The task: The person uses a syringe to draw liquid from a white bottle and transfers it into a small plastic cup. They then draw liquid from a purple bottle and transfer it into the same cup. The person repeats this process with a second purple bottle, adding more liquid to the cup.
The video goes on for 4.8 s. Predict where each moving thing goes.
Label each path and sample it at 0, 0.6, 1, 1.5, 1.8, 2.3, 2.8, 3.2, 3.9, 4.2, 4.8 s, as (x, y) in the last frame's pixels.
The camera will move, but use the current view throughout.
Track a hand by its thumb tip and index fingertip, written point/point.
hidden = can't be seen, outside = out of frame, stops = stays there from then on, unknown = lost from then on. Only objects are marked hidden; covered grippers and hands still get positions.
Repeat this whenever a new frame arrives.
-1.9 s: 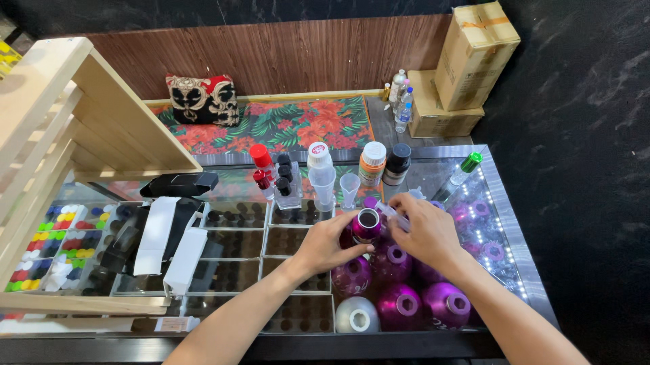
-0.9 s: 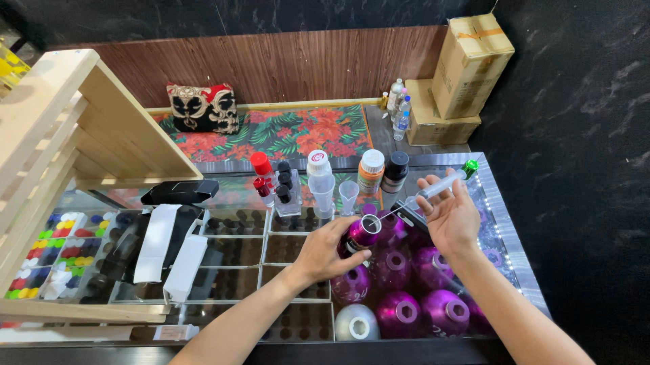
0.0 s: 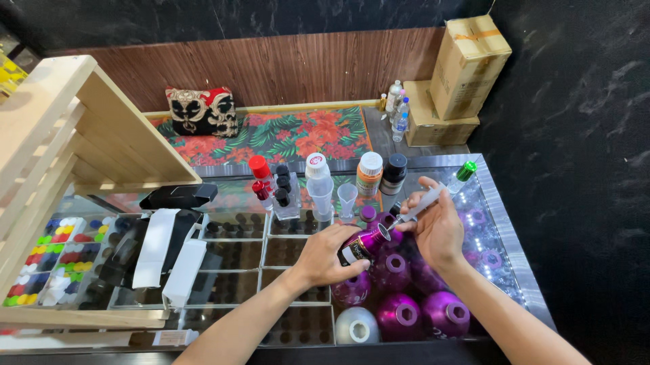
small purple metal bottle with black label: (364, 245) (365, 246) (364, 246) (364, 247) (363, 243) (364, 238) (378, 239) stops
clear syringe with long needle: (424, 203) (421, 208) (424, 207) (426, 207) (424, 199) (437, 193) (440, 192) (440, 192) (439, 190) (442, 187) (444, 187)
small clear measuring cup: (346, 201) (346, 201) (346, 201) (346, 201) (346, 201) (346, 201) (346, 201) (346, 201) (349, 211) stops
left hand: (370, 265)/(362, 233) (370, 265)/(361, 235) (369, 264)/(362, 235) (369, 265)/(360, 234) (369, 263)/(360, 232) (374, 260)/(367, 222) (373, 258)/(372, 225) (354, 235)/(351, 231) (354, 235)/(340, 233) (350, 231)/(341, 220) (344, 231)/(343, 214)
right hand: (445, 189)/(423, 184) (446, 193)/(420, 198) (454, 193)/(421, 201) (456, 191)/(422, 200) (438, 186)/(424, 185) (468, 178)/(454, 171) (473, 178)/(456, 171) (471, 178)/(454, 170) (469, 179)/(454, 171) (465, 181)/(461, 171) (463, 181)/(478, 167)

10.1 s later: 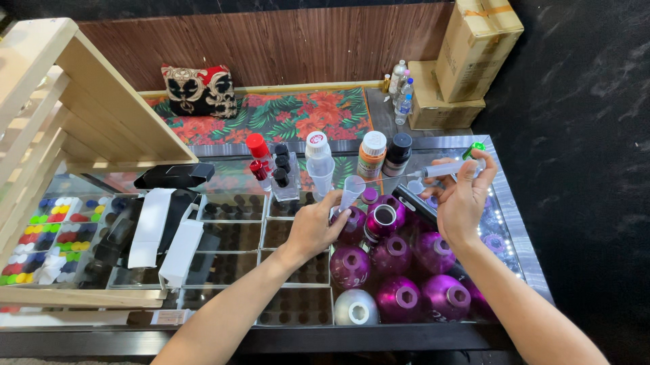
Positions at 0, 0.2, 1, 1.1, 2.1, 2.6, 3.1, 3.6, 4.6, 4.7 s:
clear syringe with long needle: (447, 169) (448, 169) (449, 169) (451, 171) (403, 195) (403, 213) (408, 229) hidden hidden (394, 223)
left hand: (347, 214)/(344, 198) (349, 212)/(345, 198) (349, 209)/(341, 210) (353, 212)/(345, 215) (345, 213)/(339, 217) (348, 213)/(344, 212) (348, 213)/(344, 209) (374, 242)/(375, 205) stops
right hand: (477, 163)/(477, 153) (478, 163)/(476, 153) (481, 162)/(476, 149) (480, 161)/(474, 148) (392, 197)/(393, 178) (392, 212)/(389, 195) (408, 183)/(409, 177) (394, 213)/(373, 197) (389, 204)/(378, 194) (397, 194)/(380, 183)

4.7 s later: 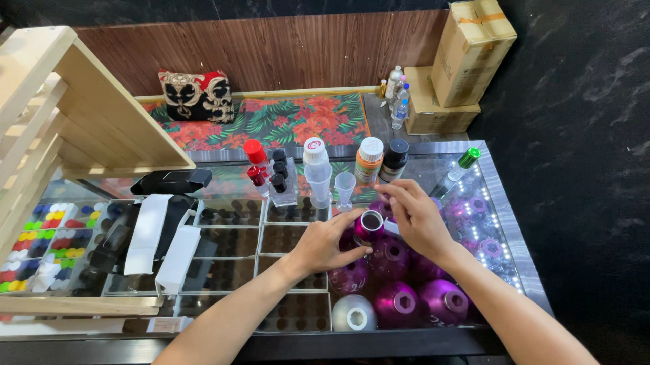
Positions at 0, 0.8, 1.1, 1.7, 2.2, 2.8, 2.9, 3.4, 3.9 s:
right hand: (394, 199)/(378, 188) (379, 226)/(372, 218) (372, 228)/(375, 218) (376, 226)/(373, 219) (374, 227)/(371, 219) (373, 227)/(369, 219) (370, 230)/(373, 219) (375, 226)/(371, 221) (382, 232)/(370, 219)

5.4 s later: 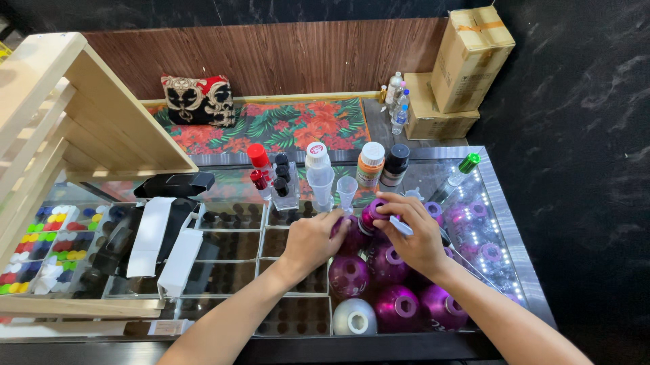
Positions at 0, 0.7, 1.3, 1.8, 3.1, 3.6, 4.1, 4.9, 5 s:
small purple metal bottle with black label: (373, 218) (374, 218) (366, 203) (344, 172) stops
small clear measuring cup: (346, 194) (346, 194) (344, 200) (342, 204) (367, 214) (371, 212) (382, 201) (392, 188) (391, 188)
large clear measuring cup: (321, 189) (321, 189) (321, 189) (321, 189) (320, 189) (329, 195) (341, 197) (352, 210) (352, 211)
purple bottle cap: (379, 208) (378, 208) (369, 190) (345, 157) stops
left hand: (349, 224)/(344, 216) (347, 224)/(340, 206) (343, 222)/(339, 210) (342, 226)/(337, 217) (338, 211)/(315, 201) (341, 210)/(315, 195) (346, 213)/(328, 188) (355, 225)/(354, 195) (357, 227)/(353, 198)
right hand: (374, 218)/(378, 210) (373, 231)/(371, 200) (368, 225)/(375, 220) (368, 213)/(355, 194) (355, 225)/(370, 202) (357, 221)/(370, 201) (377, 208)/(384, 187) (395, 193)/(397, 176) (395, 192)/(397, 176)

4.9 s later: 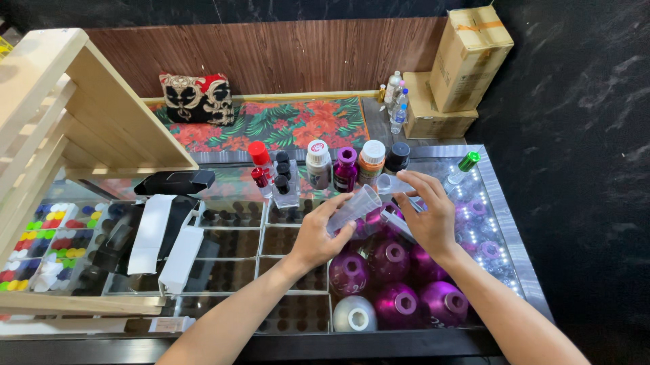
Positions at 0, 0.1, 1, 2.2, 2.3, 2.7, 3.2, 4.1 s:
right hand: (396, 191)/(399, 174) (396, 190)/(399, 174) (399, 189)/(395, 176) (401, 190)/(395, 176) (401, 190)/(395, 176) (401, 190)/(395, 177) (401, 190)/(395, 177) (400, 190)/(389, 183)

